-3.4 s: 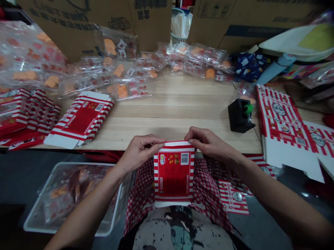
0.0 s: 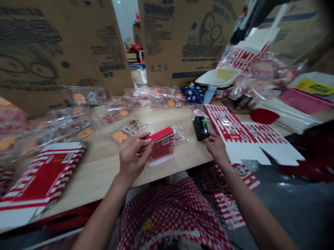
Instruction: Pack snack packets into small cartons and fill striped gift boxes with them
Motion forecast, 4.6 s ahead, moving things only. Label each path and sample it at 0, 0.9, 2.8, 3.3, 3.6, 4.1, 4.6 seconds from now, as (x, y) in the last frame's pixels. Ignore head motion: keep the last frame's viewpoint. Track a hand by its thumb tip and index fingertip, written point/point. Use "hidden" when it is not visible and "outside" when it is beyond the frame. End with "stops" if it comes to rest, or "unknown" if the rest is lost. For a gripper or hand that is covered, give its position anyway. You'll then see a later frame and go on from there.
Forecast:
red and white striped carton: (160, 147) (158, 149) (107, 167) (114, 167) (114, 172) (122, 170) (127, 173)
clear snack packet: (178, 134) (178, 134) (165, 160) (160, 137) (151, 143) (169, 149) (170, 155)
left hand: (149, 145)/(149, 144) (153, 153)/(158, 147) (91, 175)/(78, 167) (130, 176)/(121, 150) (133, 178)/(123, 151) (144, 176)/(132, 149) (145, 185)/(140, 152)

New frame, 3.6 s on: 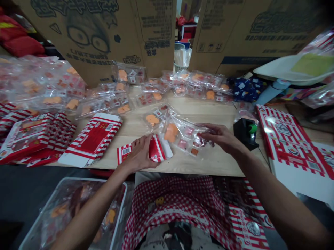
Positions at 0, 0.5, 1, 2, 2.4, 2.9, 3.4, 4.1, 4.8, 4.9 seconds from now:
red and white striped carton: (144, 151) (152, 152) (155, 155) (153, 155) (157, 158) (172, 188) (169, 190) (166, 203) (155, 203) (156, 201)
clear snack packet: (185, 136) (204, 148) (200, 154) (199, 144) (203, 129) (198, 131) (196, 136) (193, 146) (173, 136) (169, 136)
left hand: (158, 162)/(154, 134) (170, 165)/(164, 136) (169, 173)/(170, 140) (170, 149)/(164, 134) (169, 134)/(168, 135) (172, 147)/(171, 151) (168, 148)/(166, 150) (164, 154)/(165, 157) (148, 160)/(145, 159) (148, 161)/(147, 156)
right hand: (200, 135)/(196, 126) (218, 140)/(207, 133) (210, 145)/(199, 143) (187, 131)/(180, 130) (193, 119)/(183, 116) (183, 115)/(172, 118) unknown

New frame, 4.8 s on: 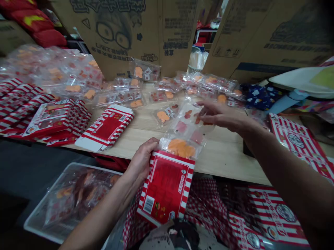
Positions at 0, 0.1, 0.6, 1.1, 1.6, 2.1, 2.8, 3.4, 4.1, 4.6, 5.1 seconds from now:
red and white striped carton: (167, 187) (168, 186) (162, 184) (177, 131) (184, 131) (184, 132) (185, 131) (184, 132) (183, 134) (187, 135) (187, 137)
clear snack packet: (187, 130) (186, 128) (168, 141) (174, 123) (184, 125) (184, 127) (186, 125) hidden hidden hidden hidden
left hand: (162, 149)/(159, 148) (163, 150)/(161, 145) (158, 140)/(164, 144) (152, 118)/(169, 121) (174, 123)/(170, 123) (168, 124)/(170, 127) (167, 124)/(167, 125) (172, 125)/(179, 125) (177, 128)/(173, 121) (174, 131)/(179, 129) (175, 133)/(179, 130)
right hand: (198, 116)/(192, 107) (199, 111)/(190, 100) (178, 144)/(167, 133) (191, 129)/(180, 123) (207, 140)/(211, 122) (204, 136)/(197, 129) (205, 137)/(209, 122) (207, 132)/(201, 127) (202, 131)/(193, 126) (206, 135)/(203, 134) (208, 138)/(199, 136)

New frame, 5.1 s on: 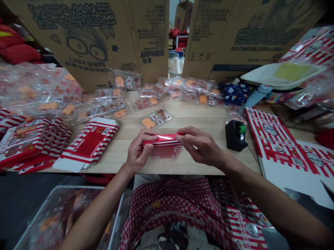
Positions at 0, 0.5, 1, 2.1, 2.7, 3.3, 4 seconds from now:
red and white striped carton: (165, 146) (170, 148) (241, 135) (255, 141) (220, 138) (214, 135) (224, 135)
left hand: (153, 144)/(158, 140) (163, 146)/(160, 143) (208, 131)/(207, 130) (206, 134)/(207, 135) (198, 138)/(199, 127) (202, 131)/(199, 123) (200, 134)/(202, 131)
right hand: (185, 143)/(176, 144) (183, 144)/(177, 143) (250, 139)/(250, 139) unknown

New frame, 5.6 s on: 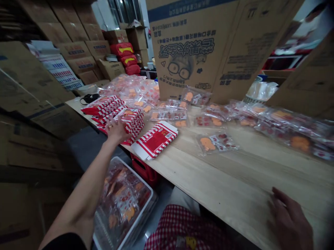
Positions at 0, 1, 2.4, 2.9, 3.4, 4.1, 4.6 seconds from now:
red and white striped carton: (127, 118) (140, 119) stops
red and white striped carton: (156, 140) (212, 191) (254, 165) hidden hidden (244, 189) (235, 190)
left hand: (138, 135)/(124, 119) (219, 204)/(211, 172) unknown

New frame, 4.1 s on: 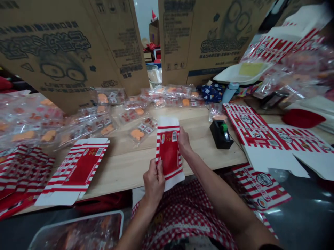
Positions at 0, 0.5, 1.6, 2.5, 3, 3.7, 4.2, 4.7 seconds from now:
red and white striped carton: (170, 153) (163, 159) (162, 190) (163, 199) stops
left hand: (159, 162)/(161, 164) (150, 154)/(154, 155) (148, 161)/(147, 153) (150, 173)/(153, 168) (154, 180)/(154, 175) (156, 176)/(159, 173) (159, 175)/(162, 175) (157, 174)/(161, 170)
right hand: (179, 125)/(174, 133) (177, 130)/(172, 139) (170, 159)/(166, 148) (176, 167)/(174, 169) (174, 174)/(172, 176) (176, 173)/(174, 173) (173, 169)/(175, 173) (176, 169)/(175, 172)

